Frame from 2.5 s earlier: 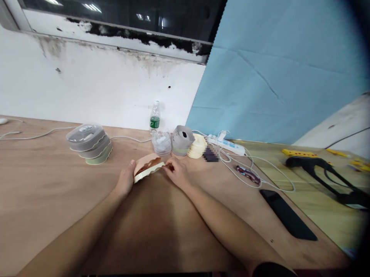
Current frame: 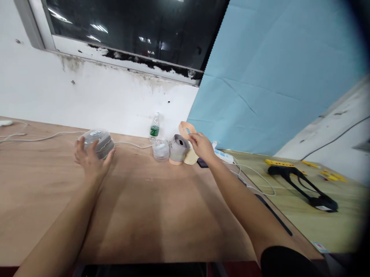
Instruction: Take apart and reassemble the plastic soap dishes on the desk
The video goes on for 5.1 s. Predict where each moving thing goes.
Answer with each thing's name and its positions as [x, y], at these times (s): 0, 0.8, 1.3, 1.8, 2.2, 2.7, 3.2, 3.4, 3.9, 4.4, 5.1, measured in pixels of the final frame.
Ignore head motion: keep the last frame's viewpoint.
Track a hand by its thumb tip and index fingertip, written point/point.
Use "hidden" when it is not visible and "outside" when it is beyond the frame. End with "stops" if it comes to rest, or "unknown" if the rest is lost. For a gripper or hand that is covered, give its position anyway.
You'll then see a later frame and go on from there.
peach soap dish shell: [187, 130] [183, 139] stops
gray soap dish shell: [95, 142] [103, 141] [157, 178] [163, 194] [163, 194] [163, 194] [163, 194] [163, 194] [163, 194] [163, 194] [163, 178]
clear soap dish lid: [95, 137] [103, 135] [158, 173] [165, 166] [160, 166] [155, 164] [159, 146] stops
left hand: [116, 152]/[100, 140] [112, 151]/[93, 139] [151, 185]/[153, 165] [151, 197]/[152, 162] [151, 182]/[150, 164] [149, 173]/[144, 156] [143, 170]/[137, 152] [144, 172]/[140, 154] [146, 175]/[144, 157] [157, 207]/[160, 172] [155, 178]/[152, 182]
right hand: [190, 139]/[187, 136] [185, 161]/[182, 158] [167, 184]/[166, 169] unknown

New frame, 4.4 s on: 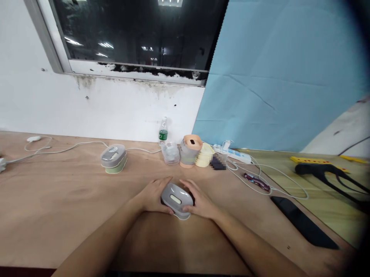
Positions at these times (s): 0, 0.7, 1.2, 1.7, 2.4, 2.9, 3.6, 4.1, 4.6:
gray soap dish shell: [176, 199] [175, 183] [166, 170] [164, 173] [167, 175] [167, 175] [169, 169] [193, 135] [192, 138]
cream soap dish tray: hidden hidden [171, 185] [226, 152] [206, 148] stops
left hand: [171, 214]/[172, 176] [167, 183]/[165, 188] [157, 173]/[155, 184] [154, 171]/[152, 182] [157, 174]/[155, 185] [157, 174]/[154, 185] [158, 169]/[170, 175] [139, 163]/[134, 156] [124, 162]/[105, 152]
right hand: [183, 208]/[180, 180] [190, 185]/[190, 186] [191, 185]/[191, 187] [233, 165]/[233, 163] [211, 153]/[213, 149] [207, 152]/[206, 149] [173, 191]/[165, 191] [197, 142]/[193, 141] [196, 142]/[193, 140]

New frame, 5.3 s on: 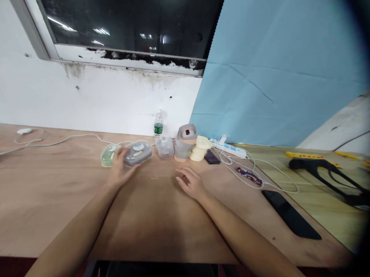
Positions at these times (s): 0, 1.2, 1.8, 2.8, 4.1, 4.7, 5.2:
gray soap dish shell: [138, 154] [162, 178] [163, 179] [164, 180] [168, 172] [163, 166] [195, 151]
clear soap dish lid: [138, 149] [163, 172] [142, 149] [163, 141] stops
left hand: [139, 166]/[129, 149] [156, 190]/[156, 164] [137, 155]/[128, 147] [164, 138]/[157, 137] [162, 181]/[159, 163] [153, 164]/[153, 165] [155, 169]/[156, 164]
right hand: [178, 178]/[176, 171] [175, 180]/[175, 167] [176, 178]/[174, 165] [175, 178]/[171, 175] [175, 178]/[175, 169] [180, 176]/[179, 163] [197, 167]/[195, 165]

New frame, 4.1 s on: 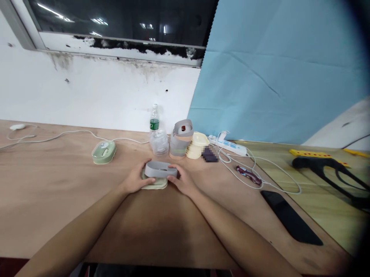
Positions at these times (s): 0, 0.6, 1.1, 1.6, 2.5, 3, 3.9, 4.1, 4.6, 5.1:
gray soap dish shell: [161, 170] [156, 164] [190, 149] [209, 140] [181, 127] stops
cream soap dish tray: [155, 182] [155, 182] [155, 182] [155, 182] [155, 182] [149, 180] [158, 185] [167, 172] [173, 170] [216, 153]
green soap dish shell: [104, 152] [104, 152] [104, 152] [104, 152] [104, 152] [101, 154] [132, 159] [139, 164] stops
clear soap dish lid: [104, 147] [104, 147] [104, 147] [104, 147] [104, 147] [102, 147] [132, 154] [140, 158] stops
left hand: [153, 180]/[151, 161] [145, 162]/[146, 163] [147, 167]/[149, 162] [154, 176]/[155, 170] [156, 180]/[156, 172] [126, 155]/[124, 151] [132, 168]/[124, 152] [138, 173]/[134, 154] stops
right hand: [167, 177]/[168, 168] [173, 175]/[171, 162] [191, 166]/[189, 164] [213, 157]/[214, 152] [182, 131]/[180, 131] [159, 192]/[156, 172] [167, 198]/[168, 182] [176, 174]/[179, 178] [184, 166]/[183, 165] [222, 156]/[219, 157]

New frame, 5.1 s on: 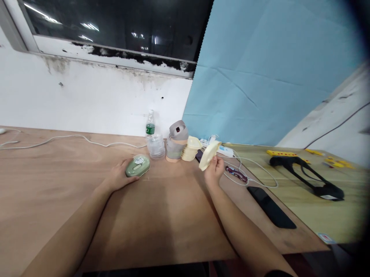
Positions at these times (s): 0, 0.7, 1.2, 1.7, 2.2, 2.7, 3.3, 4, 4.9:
cream soap dish tray: [209, 155] [214, 145] [212, 140] [195, 139] stops
green soap dish shell: [138, 167] [137, 167] [138, 166] [138, 167] [139, 168] [151, 176] [151, 177] [155, 175] [157, 173]
clear soap dish lid: [138, 162] [138, 161] [138, 162] [138, 162] [141, 163] [153, 172] [147, 159] [133, 164] [134, 159]
left hand: [137, 177]/[133, 158] [137, 177]/[133, 158] [138, 177]/[133, 158] [137, 177]/[133, 158] [139, 179]/[135, 159] [150, 185]/[150, 166] [133, 163]/[136, 161] [124, 160]/[124, 160] [136, 163]/[128, 160]
right hand: [215, 157]/[212, 158] [215, 157]/[218, 152] [216, 153]/[217, 145] [206, 142]/[204, 139] [209, 135]/[209, 135] [166, 180]/[167, 166] [163, 186]/[160, 169] [166, 180]/[163, 170] [168, 177]/[166, 168]

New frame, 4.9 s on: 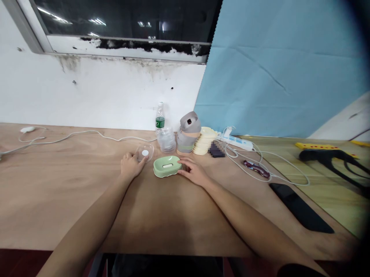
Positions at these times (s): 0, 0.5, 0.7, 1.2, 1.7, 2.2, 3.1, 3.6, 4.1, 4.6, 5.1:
cream soap dish tray: hidden hidden hidden hidden hidden [171, 171] [185, 155] [220, 126] [207, 130] stops
left hand: [147, 157]/[139, 154] [146, 158]/[140, 149] [148, 157]/[144, 148] [163, 178]/[161, 159] [164, 179]/[163, 168] [161, 170]/[156, 172] [154, 161]/[156, 160] [155, 163]/[157, 162] [156, 165]/[159, 163] [156, 164]/[158, 160] [156, 165]/[158, 166]
right hand: [179, 171]/[177, 162] [179, 171]/[177, 163] [180, 170]/[178, 162] [180, 168]/[180, 162] [184, 166]/[184, 154] [185, 164]/[186, 165] [204, 155]/[209, 152] [233, 132]/[236, 129] [216, 129]/[218, 126] [201, 147]/[201, 147] [175, 175]/[174, 171]

